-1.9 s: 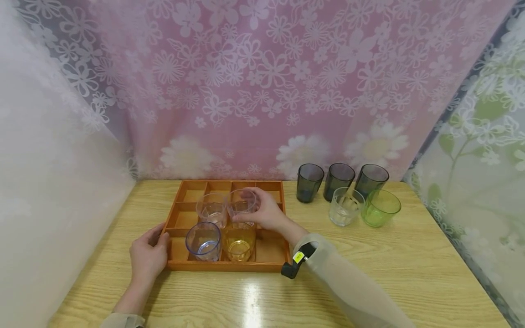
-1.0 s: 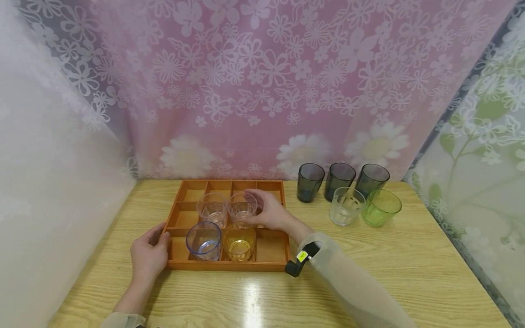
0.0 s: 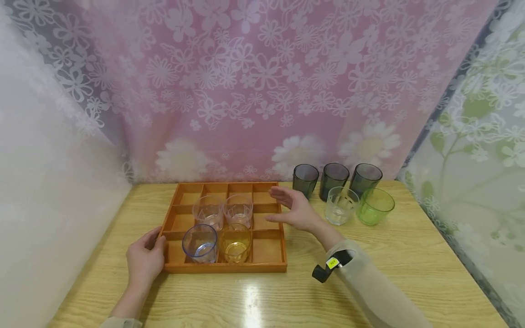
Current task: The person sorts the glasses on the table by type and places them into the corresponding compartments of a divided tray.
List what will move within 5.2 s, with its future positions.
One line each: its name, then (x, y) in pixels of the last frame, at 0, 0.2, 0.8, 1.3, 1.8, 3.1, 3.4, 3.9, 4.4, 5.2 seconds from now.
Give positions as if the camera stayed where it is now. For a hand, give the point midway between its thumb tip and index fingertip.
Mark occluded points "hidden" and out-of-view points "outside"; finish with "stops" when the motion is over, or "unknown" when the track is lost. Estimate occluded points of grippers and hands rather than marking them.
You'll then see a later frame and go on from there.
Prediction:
clear faceted glass: (340, 206) (340, 206) (340, 206) (340, 206) (340, 206) (341, 206) (340, 206) (339, 205) (334, 207) (308, 201)
right hand: (274, 202) (283, 200) (303, 198) (323, 194) (340, 196) (349, 198) (347, 196) (344, 197) (334, 201) (307, 197)

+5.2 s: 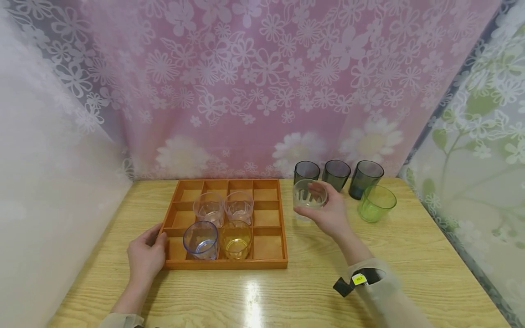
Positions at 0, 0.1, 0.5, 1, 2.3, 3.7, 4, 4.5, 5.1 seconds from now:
clear faceted glass: (309, 199) (306, 197) (291, 195) (274, 196) (268, 207) stops
right hand: (308, 194) (304, 192) (290, 189) (274, 192) (270, 201) (311, 200) (327, 198) (362, 193) (388, 190)

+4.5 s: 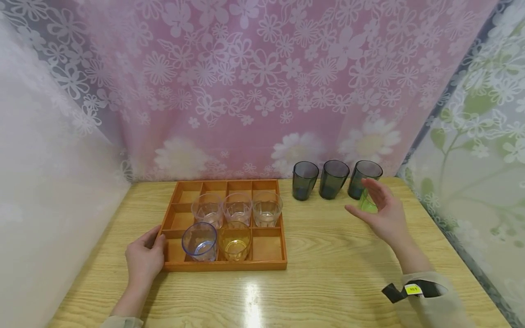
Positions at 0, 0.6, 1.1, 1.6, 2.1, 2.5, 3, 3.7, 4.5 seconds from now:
green glass: (370, 203) (370, 203) (376, 204) (376, 204) (370, 207) (355, 209) (329, 214) (297, 221) (276, 232)
right hand: (360, 193) (387, 190) (382, 195) (379, 197) (369, 199) (353, 203) (327, 210) (294, 219) (275, 229)

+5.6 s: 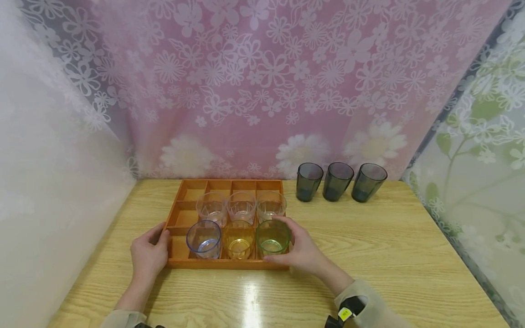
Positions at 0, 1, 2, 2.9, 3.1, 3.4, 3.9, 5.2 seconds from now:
dark gray tumbler: (308, 181) (308, 181) (308, 181) (308, 181) (308, 181) (308, 181) (307, 180) (286, 166)
right hand: (273, 237) (296, 225) (320, 199) (314, 181) (315, 179) (314, 176) (310, 174) (284, 162)

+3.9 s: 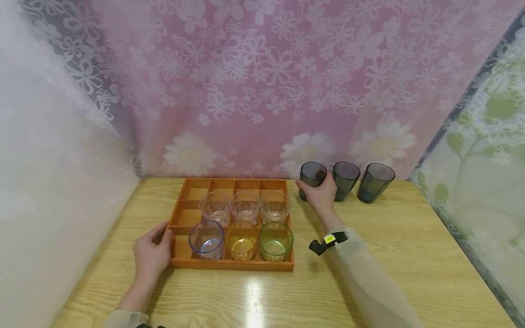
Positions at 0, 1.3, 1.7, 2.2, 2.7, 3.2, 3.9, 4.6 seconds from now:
dark gray tumbler: (312, 180) (290, 166) (271, 164) (251, 166) (235, 168) (224, 171) (219, 178) (218, 181)
right hand: (315, 174) (289, 162) (271, 159) (249, 162) (235, 163) (223, 167) (222, 176) (221, 179)

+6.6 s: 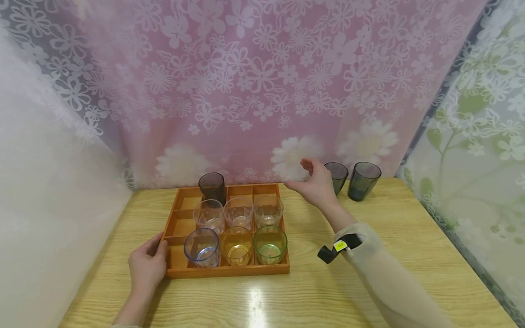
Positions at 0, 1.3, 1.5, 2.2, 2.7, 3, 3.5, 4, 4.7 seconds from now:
dark gray tumbler: (337, 177) (332, 180) (332, 180) (332, 180) (332, 180) (326, 176) (308, 171) (281, 167) (251, 169)
right hand: (298, 170) (341, 172) (339, 173) (337, 172) (336, 172) (327, 169) (306, 166) (280, 160) (250, 162)

